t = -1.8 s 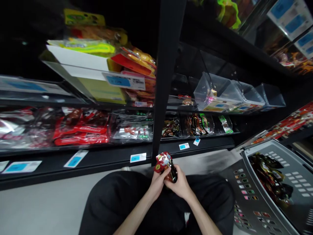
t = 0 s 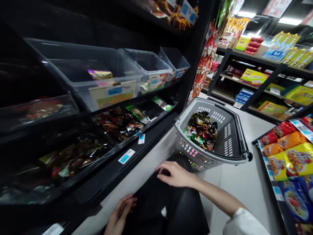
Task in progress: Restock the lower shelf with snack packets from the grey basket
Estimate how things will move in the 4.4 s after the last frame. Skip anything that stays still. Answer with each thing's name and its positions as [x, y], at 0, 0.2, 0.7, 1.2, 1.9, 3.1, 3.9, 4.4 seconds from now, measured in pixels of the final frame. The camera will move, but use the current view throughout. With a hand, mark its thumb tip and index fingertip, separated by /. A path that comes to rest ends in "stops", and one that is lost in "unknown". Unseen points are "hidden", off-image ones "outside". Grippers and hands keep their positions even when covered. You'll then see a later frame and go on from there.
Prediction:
red-topped black snack packet: hidden hidden hidden hidden [206, 127] [128, 202] [129, 186] [125, 184]
left hand: [132, 199]/[133, 195] [133, 200]/[134, 195] [134, 201]/[136, 196] [135, 201]/[137, 196] [135, 201]/[138, 196] [131, 201]/[136, 196] [134, 201]/[127, 188] [122, 198]/[114, 194]
right hand: [159, 177]/[154, 172] [170, 202]/[160, 199] [196, 139]/[192, 136] unknown

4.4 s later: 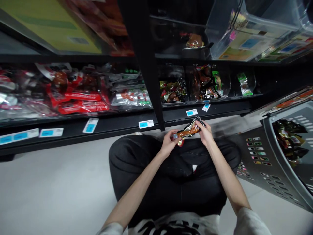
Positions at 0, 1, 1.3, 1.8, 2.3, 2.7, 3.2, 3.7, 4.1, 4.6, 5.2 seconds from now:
red-topped black snack packet: [188, 131] [174, 140] [172, 141] [176, 143] [177, 144] [177, 144] [177, 143] [186, 137] [182, 129] [206, 125] hidden
left hand: [182, 138]/[178, 131] [171, 127]/[169, 128] [171, 127]/[171, 131] [179, 131]/[180, 133] [175, 129]/[178, 135] [175, 129]/[179, 135] [174, 128]/[176, 136] [187, 142]/[188, 141] [183, 136]/[184, 133] [188, 140]/[192, 141] [185, 137]/[189, 141]
right hand: [196, 121]/[197, 122] [178, 149]/[178, 144] [176, 151]/[174, 147] [180, 133]/[182, 138] [183, 132]/[183, 140] [184, 131]/[184, 140] [183, 131]/[183, 135] [194, 123]/[193, 127] [183, 141]/[183, 137] [207, 136]/[206, 133] [203, 121]/[204, 119]

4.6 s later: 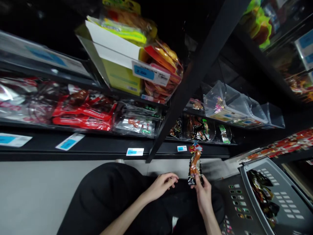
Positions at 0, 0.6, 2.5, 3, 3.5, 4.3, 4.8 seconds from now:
red-topped black snack packet: hidden hidden [247, 181] [278, 174] [231, 185] [180, 168] [178, 172]
left hand: [177, 178]/[179, 181] [174, 175]/[176, 180] [172, 187]/[172, 186] [173, 186]/[173, 186] [177, 181]/[180, 178] [177, 181]/[173, 181] [175, 181]/[174, 178]
right hand: [195, 176]/[194, 173] [192, 160]/[192, 158] [252, 188]/[248, 184] [288, 172]/[288, 179] [247, 202]/[247, 209] [186, 162]/[187, 158] [184, 164]/[189, 162]

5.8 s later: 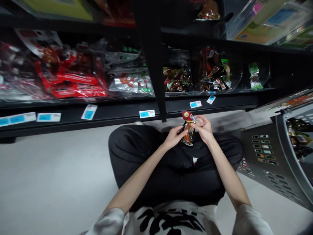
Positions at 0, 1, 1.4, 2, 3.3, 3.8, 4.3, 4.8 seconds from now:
red-topped black snack packet: [188, 129] [185, 130] [182, 134] [183, 135] [175, 125] [214, 109] [222, 73] [222, 73]
left hand: [188, 131]/[190, 129] [187, 129]/[188, 125] [183, 124]/[184, 122] [182, 125]/[183, 124] [166, 118]/[168, 123] [165, 118]/[175, 114] [163, 117]/[170, 113] [175, 122]/[176, 120]
right hand: [191, 125]/[197, 118] [190, 126]/[195, 121] [186, 128]/[190, 120] [185, 127]/[189, 121] [181, 137]/[182, 130] [218, 124]/[219, 120] [235, 82]/[243, 79] [208, 141]/[206, 133]

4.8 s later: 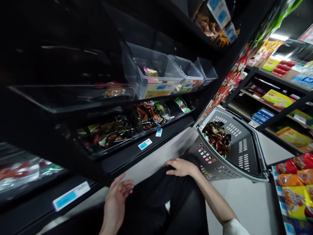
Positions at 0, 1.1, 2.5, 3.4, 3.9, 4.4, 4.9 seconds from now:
red-topped black snack packet: hidden hidden [214, 132] [197, 148] [137, 173] [141, 174] [125, 172]
red-topped black snack packet: hidden hidden [215, 134] [199, 144] [146, 172] [150, 173] [137, 169]
left hand: [121, 178]/[124, 174] [128, 178]/[130, 177] [129, 178]/[130, 176] [129, 177]/[136, 173] [141, 177]/[138, 170] [149, 182]/[143, 174] [140, 179]/[131, 172]
right hand: [167, 173]/[163, 166] [219, 140]/[217, 138] [219, 130]/[216, 130] [210, 134]/[209, 128] [144, 153]/[146, 150] [147, 153]/[150, 151] [136, 169]/[136, 167]

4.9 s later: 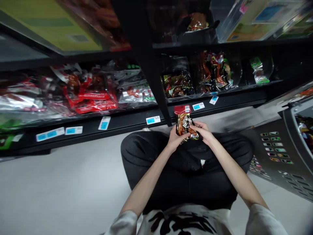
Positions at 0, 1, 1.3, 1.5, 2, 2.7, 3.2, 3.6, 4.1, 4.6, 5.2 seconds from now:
red-topped black snack packet: [182, 123] [179, 121] [178, 120] [179, 120] [181, 121] [183, 126] [173, 127] [179, 129] [184, 125] [184, 127] [179, 125]
red-topped black snack packet: [190, 125] [189, 116] [189, 115] [192, 115] [195, 121] [198, 122] [195, 121] [194, 120] [191, 116] [193, 120] [184, 124]
left hand: [191, 133]/[185, 124] [189, 131]/[183, 126] [187, 129]/[181, 125] [185, 127]/[183, 125] [182, 125]/[183, 125] [182, 127]/[187, 123] [175, 126]/[183, 126] [179, 127]/[186, 124] [185, 128]/[183, 128] [182, 126]/[182, 126] [181, 129]/[183, 126]
right hand: [191, 124]/[190, 123] [192, 123]/[195, 124] [189, 128]/[195, 124] [189, 128]/[195, 122] [195, 131]/[194, 125] [200, 128]/[194, 120] [197, 129]/[195, 123] [197, 129]/[194, 123] [193, 127]/[191, 125] [193, 128]/[194, 129] [186, 133]/[182, 123]

